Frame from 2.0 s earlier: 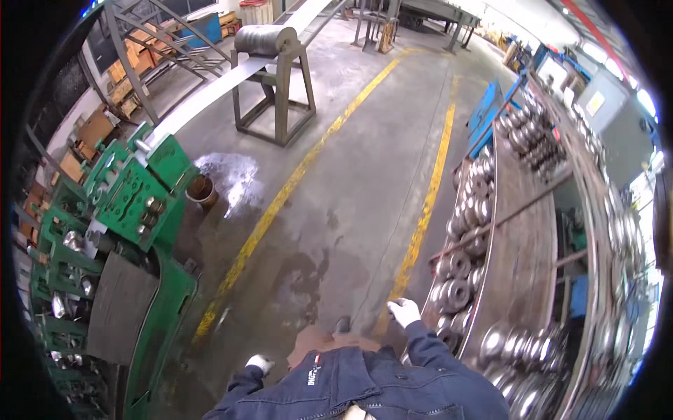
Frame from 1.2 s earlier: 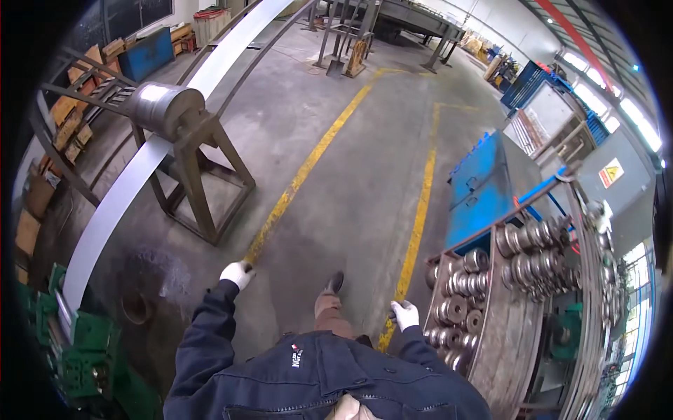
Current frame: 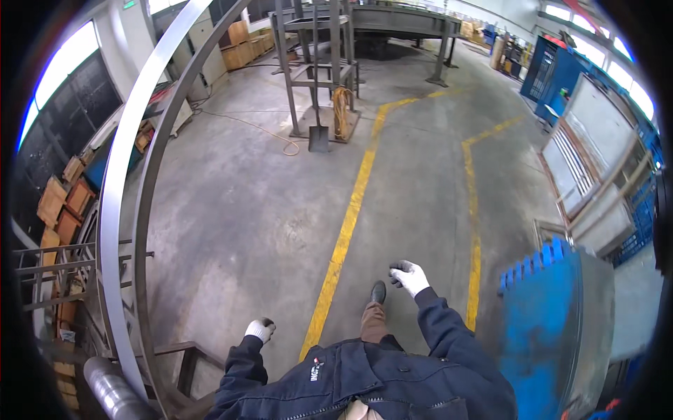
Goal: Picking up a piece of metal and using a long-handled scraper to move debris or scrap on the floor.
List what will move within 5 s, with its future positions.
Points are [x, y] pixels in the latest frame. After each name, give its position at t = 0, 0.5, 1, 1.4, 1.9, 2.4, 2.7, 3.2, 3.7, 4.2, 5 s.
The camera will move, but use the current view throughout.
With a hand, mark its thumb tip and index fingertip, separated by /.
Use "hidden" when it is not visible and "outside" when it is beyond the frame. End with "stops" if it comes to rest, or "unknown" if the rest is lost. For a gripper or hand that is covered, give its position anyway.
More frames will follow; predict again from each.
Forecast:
long-handled metal shovel: [316, 68] [316, 68] [316, 68] [316, 68] [309, 64] [288, 101] [281, 152] [341, 265] [363, 395] outside hidden
left hand: [273, 330]/[272, 330] [308, 293]/[308, 300] [291, 178]/[292, 181] [299, 166]/[300, 170] [324, 120]/[325, 128] [342, 128]/[342, 139] [359, 86]/[354, 88] [385, 224]/[375, 247] outside unknown
right hand: [393, 272]/[391, 267] [351, 125]/[350, 126] [331, 71]/[332, 73] [310, 53]/[316, 55] [302, 37]/[304, 40] [294, 99]/[292, 99] [296, 139]/[291, 141] [342, 249]/[334, 260] [364, 395]/[351, 401] outside unknown

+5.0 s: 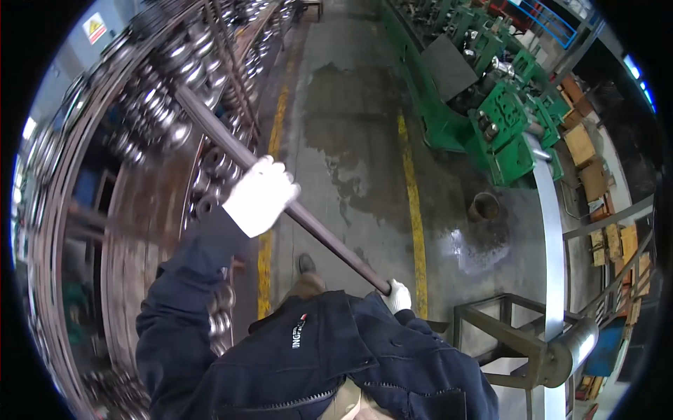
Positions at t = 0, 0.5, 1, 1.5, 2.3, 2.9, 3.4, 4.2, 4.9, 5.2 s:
long-handled metal shovel: [376, 281] [352, 205] [334, 119] [320, 75] [320, 44] [319, 32] [309, 33] [318, 34] [312, 49] [317, 69]
left hand: [282, 199]/[291, 191] [298, 78]/[298, 79] [293, 28]/[296, 28] [300, 7]/[303, 6] outside outside outside outside outside [311, 19]/[312, 20]
right hand: [379, 291]/[387, 285] [350, 201]/[357, 202] [328, 105]/[336, 104] [315, 59]/[319, 58] [319, 22]/[321, 22] [320, 10]/[322, 10] [318, 21]/[317, 23] [325, 24]/[324, 23] [322, 41]/[321, 42] [332, 49]/[330, 51]

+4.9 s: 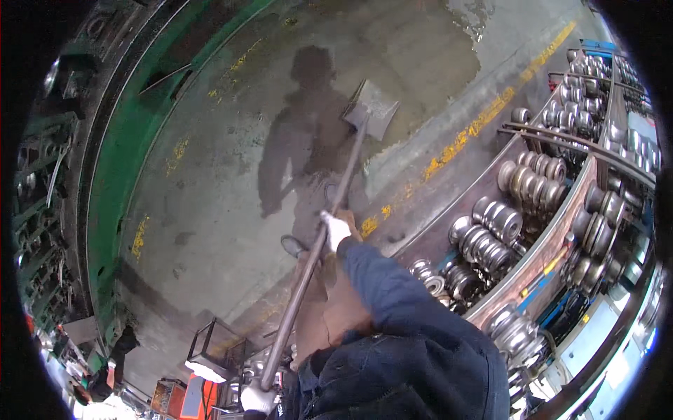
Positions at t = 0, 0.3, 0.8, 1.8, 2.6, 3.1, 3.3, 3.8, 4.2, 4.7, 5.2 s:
long-handled metal shovel: [327, 229] [360, 167] [354, 18] [227, 211] [473, 108] [420, 211] [407, 226] [383, 243] [376, 263] [396, 266] [387, 270]
left hand: [259, 380]/[250, 380] [290, 309]/[282, 306] [297, 358]/[295, 351] [150, 351]/[133, 338] unknown
right hand: [329, 210]/[325, 215] [357, 151]/[356, 156] [330, 22]/[345, 24] [253, 168]/[250, 177] [483, 102]/[485, 108] [460, 193]/[434, 180] [444, 210]/[417, 193] [418, 231]/[391, 210] [403, 236]/[387, 240] [417, 243]/[403, 248] [405, 245]/[392, 252]

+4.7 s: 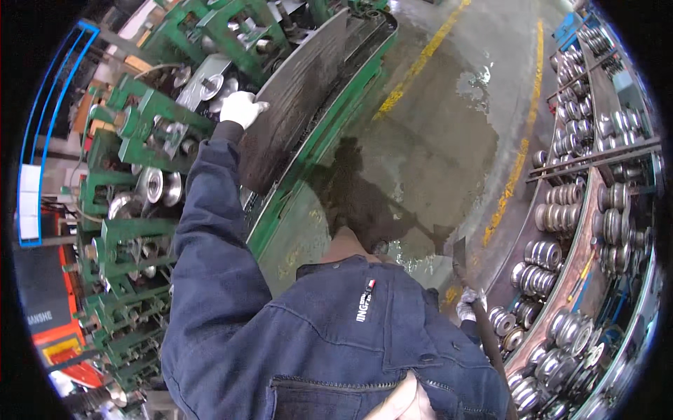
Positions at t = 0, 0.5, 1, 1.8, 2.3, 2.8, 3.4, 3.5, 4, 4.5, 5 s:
long-handled metal shovel: [475, 303] [471, 307] [463, 298] [466, 270] [457, 264] [453, 273] [457, 270] [455, 270] [448, 267] stops
dark rectangular metal sheet: [292, 103] [263, 155] [257, 182] [234, 217] [237, 197] [223, 209] [223, 206] [221, 205] [218, 209] [219, 213] [218, 215]
left hand: [266, 105]/[252, 105] [237, 183]/[226, 187] [227, 256]/[219, 260] [217, 281]/[213, 281] [223, 255]/[216, 252] [201, 242]/[193, 243] [197, 245]/[190, 244] [195, 245]/[188, 245] [193, 245]/[186, 244] stops
right hand: [483, 287]/[476, 292] [477, 290]/[471, 296] [463, 278]/[458, 286] [461, 250]/[458, 257] [452, 245]/[446, 254] [450, 255]/[445, 262] [454, 254]/[450, 262] [453, 253]/[450, 261] [444, 249]/[440, 257] stops

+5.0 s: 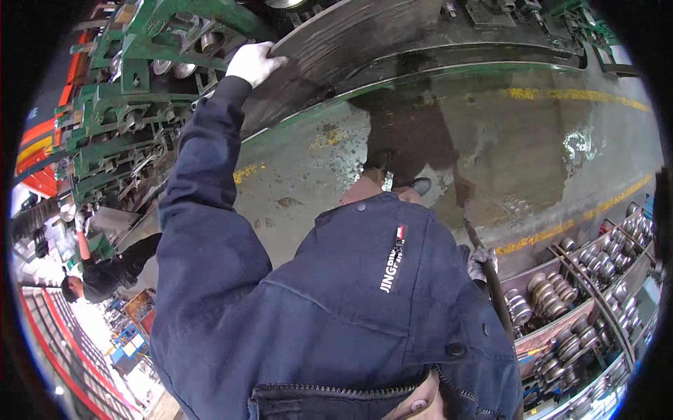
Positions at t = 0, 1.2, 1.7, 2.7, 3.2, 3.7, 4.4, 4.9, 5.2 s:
long-handled metal shovel: [486, 264] [482, 261] [482, 263] [478, 266] [468, 272] [459, 275] [469, 268] [471, 289] [468, 298]
dark rectangular metal sheet: [342, 50] [349, 31] [339, 33] [340, 34] [350, 38] [366, 36] outside outside outside
left hand: [287, 58]/[274, 48] [270, 49]/[259, 37] [266, 45]/[253, 32] [278, 37]/[259, 28] [300, 24]/[287, 17] [337, 27]/[317, 19] outside outside outside
right hand: [494, 248]/[488, 252] [488, 245]/[483, 244] [490, 246]/[483, 250] [486, 248]/[480, 252] [476, 256]/[469, 254] [468, 259]/[461, 260] [479, 254]/[472, 255] [482, 276]/[475, 276] [482, 288]/[474, 283]

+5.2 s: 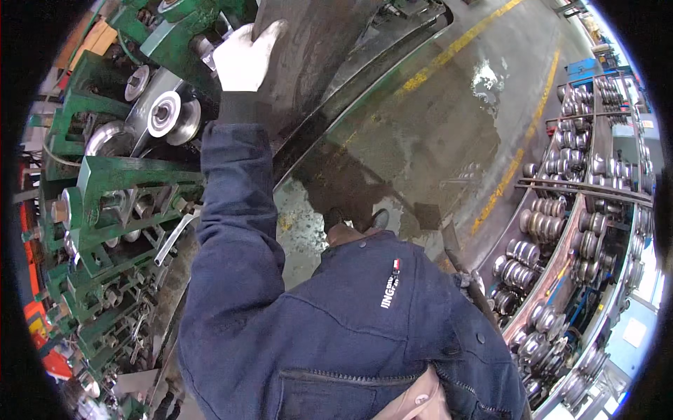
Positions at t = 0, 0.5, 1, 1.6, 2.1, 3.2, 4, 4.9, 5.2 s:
long-handled metal shovel: [472, 287] [458, 281] [449, 265] [448, 269] [459, 278] [464, 276] [449, 282] [457, 290] [464, 275]
dark rectangular metal sheet: [310, 52] [292, 47] [286, 18] [343, 12] [350, 28] [314, 53] [334, 47] [348, 197] [323, 250]
left hand: [279, 24]/[262, 26] [242, 51]/[229, 47] outside outside outside outside outside [306, 232]/[290, 217] [291, 277]/[278, 267]
right hand: [478, 270]/[468, 272] [460, 263]/[453, 268] [447, 250]/[442, 252] [448, 253]/[450, 252] [462, 262]/[456, 266] [462, 254]/[454, 259] [448, 267]/[450, 267] [457, 274]/[455, 282] [460, 263]/[456, 269]

